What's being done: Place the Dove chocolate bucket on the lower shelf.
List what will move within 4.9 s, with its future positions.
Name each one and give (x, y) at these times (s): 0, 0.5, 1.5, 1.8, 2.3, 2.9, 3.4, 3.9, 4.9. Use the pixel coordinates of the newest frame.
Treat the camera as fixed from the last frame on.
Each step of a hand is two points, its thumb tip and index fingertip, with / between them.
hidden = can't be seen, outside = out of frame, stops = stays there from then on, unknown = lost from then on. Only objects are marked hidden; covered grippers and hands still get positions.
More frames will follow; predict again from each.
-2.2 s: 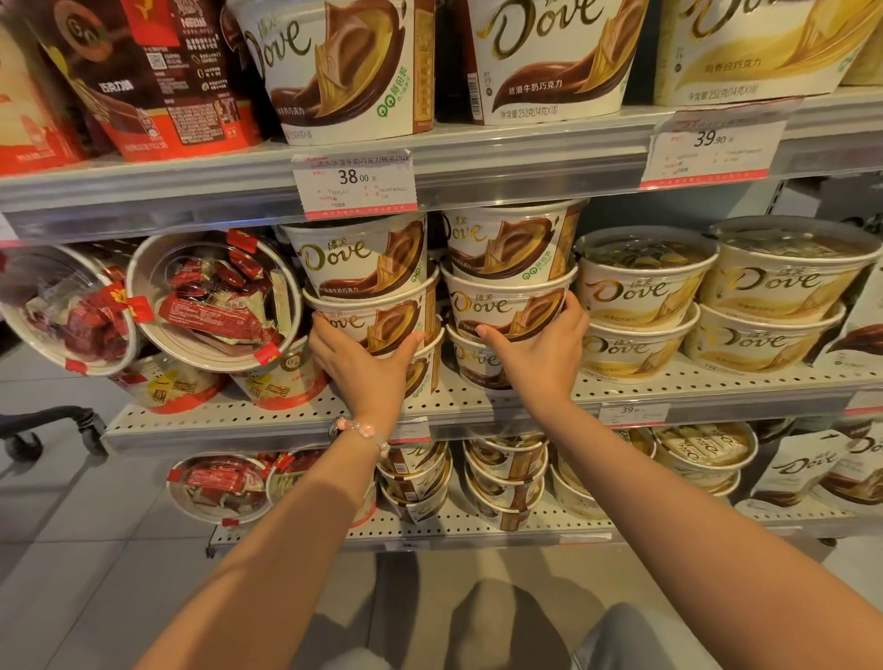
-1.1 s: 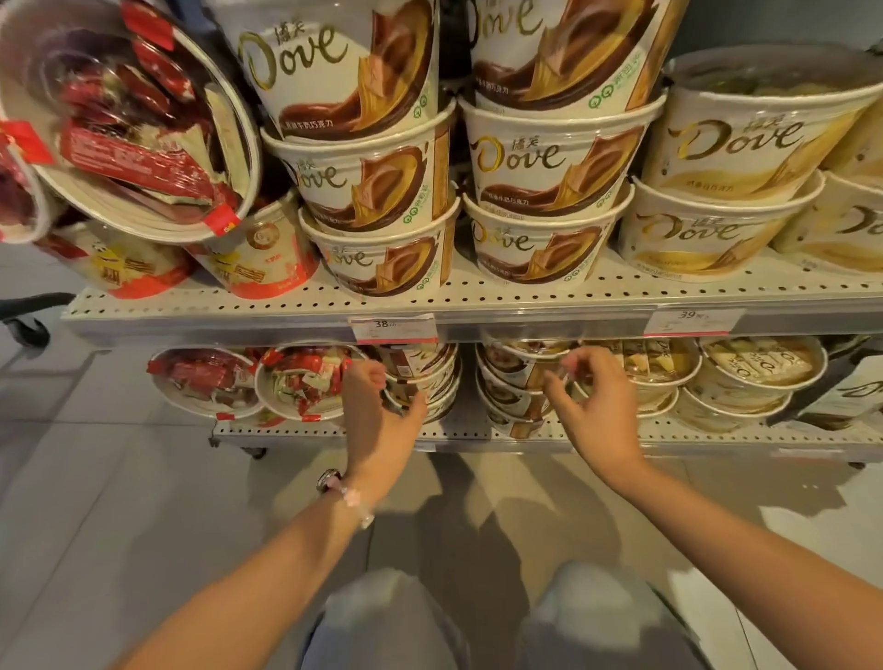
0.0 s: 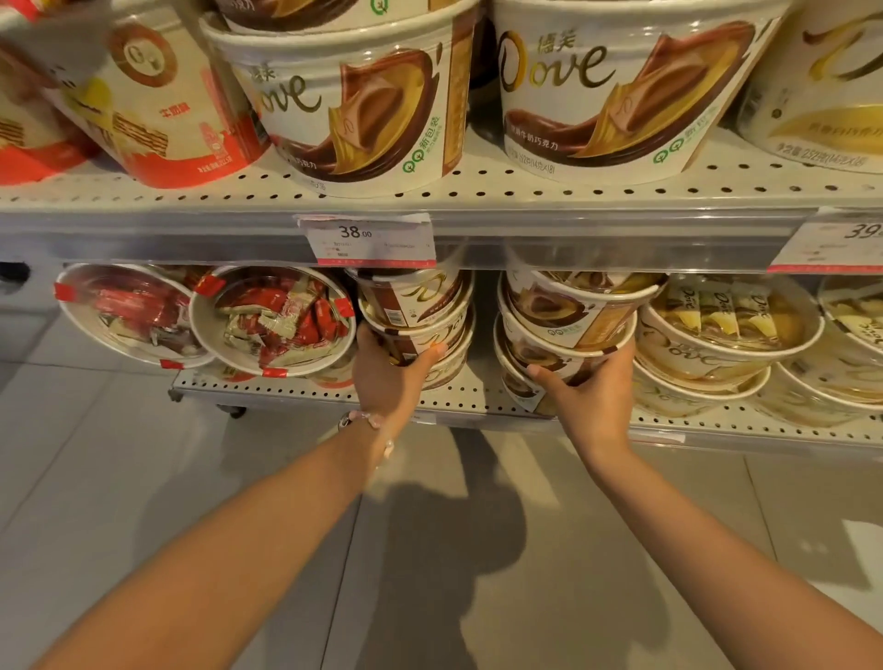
white and brown Dove chocolate bucket: (408, 294) (405, 292) (422, 280) (421, 278) (419, 275) (415, 266) (412, 267) (410, 272) (413, 276)
white and brown Dove chocolate bucket: (577, 307) (578, 300) (579, 285) (579, 285) (577, 277) (574, 269) (576, 271) (573, 274) (571, 278)
white and brown Dove chocolate bucket: (563, 352) (558, 350) (560, 341) (560, 340) (558, 335) stops
white and brown Dove chocolate bucket: (531, 390) (528, 389) (539, 376) (537, 378) (538, 373) (531, 366) (538, 369) (539, 374) (527, 374)
left hand: (442, 343)/(384, 319) (458, 333)/(371, 311) (475, 346)/(384, 320) (470, 347)/(389, 316) (461, 352)/(392, 325) (456, 340)/(383, 341) (436, 354)/(397, 339) (432, 364)/(404, 345) (470, 332)/(369, 304)
right hand: (527, 365)/(605, 315) (519, 357)/(613, 314) (540, 365)/(622, 353) (534, 365)/(614, 341) (547, 365)/(613, 329) (533, 359)/(616, 329) (561, 369)/(607, 316) (563, 364)/(593, 318) (515, 340)/(619, 307)

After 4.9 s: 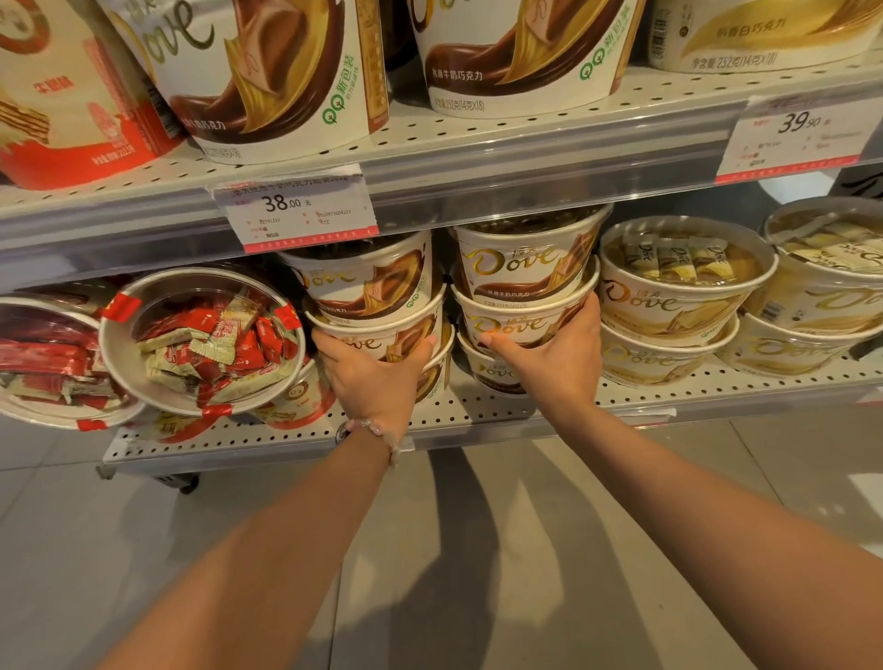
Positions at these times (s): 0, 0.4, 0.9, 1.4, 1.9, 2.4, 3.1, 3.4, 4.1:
white and brown Dove chocolate bucket: (363, 278) (365, 281) (344, 288) stops
white and brown Dove chocolate bucket: (382, 336) (385, 337) (381, 340) (316, 345) stops
white and brown Dove chocolate bucket: (406, 377) (406, 380) (393, 387) (300, 389) stops
white and brown Dove chocolate bucket: (527, 256) (529, 259) (535, 258) (487, 270) stops
red and cream Nestle wafer tub: (55, 362) (55, 362) (55, 362) (55, 362) (51, 366) (10, 349) (47, 359) (69, 354) (76, 352)
red and cream Nestle wafer tub: (203, 341) (203, 341) (203, 341) (203, 341) (204, 348) (153, 332) (205, 337) (210, 335) (233, 329)
left hand: (434, 332)/(321, 320) (434, 339)/(318, 316) (390, 379)/(342, 326) (114, 415)/(116, 423) (53, 390)/(44, 388) outside (81, 403)/outside (107, 400)/(53, 342) (105, 394)/(53, 344)
right hand: (481, 329)/(580, 281) (487, 334)/(583, 280) (488, 340)/(579, 295) (274, 386)/(311, 359) (242, 368)/(292, 355) (213, 335)/(245, 340) (240, 390)/(274, 324) (189, 397)/(266, 305) (209, 386)/(287, 302)

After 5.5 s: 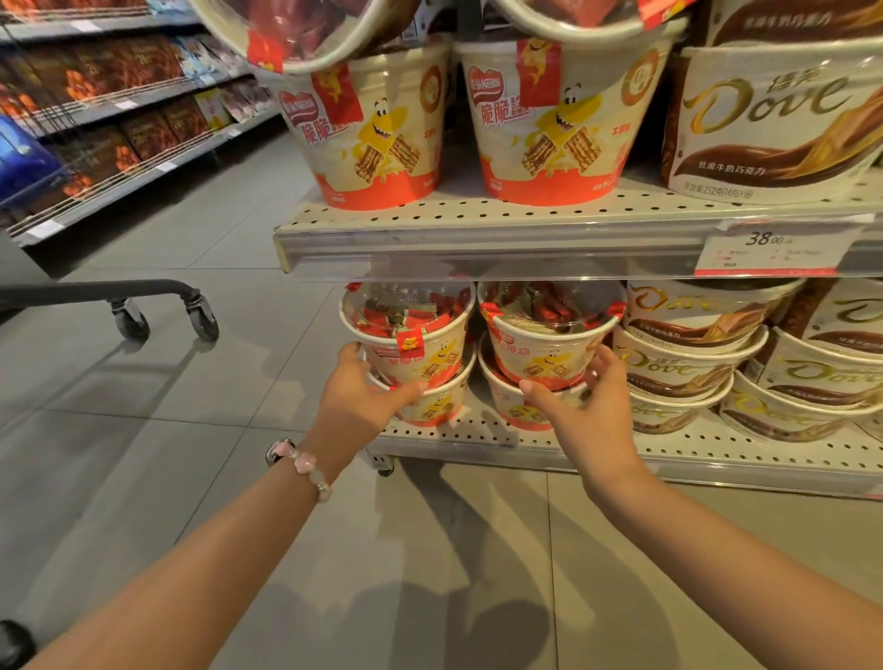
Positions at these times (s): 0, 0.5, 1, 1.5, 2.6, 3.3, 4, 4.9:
red and cream Nestle wafer tub: (304, 28) (304, 28) (330, 15) outside (353, 47) (348, 35) (347, 43) (339, 38)
red and cream Nestle wafer tub: (586, 17) (586, 17) (604, 55) (587, 55) (579, 82) (581, 81) (587, 76) (580, 77)
left hand: (424, 380)/(381, 345) (366, 153)/(338, 126) (379, 63)/outside outside (386, 0)/outside outside outside outside
right hand: (520, 383)/(576, 337) (504, 174)/(560, 72) (535, 77)/outside outside outside (494, 20)/outside outside outside

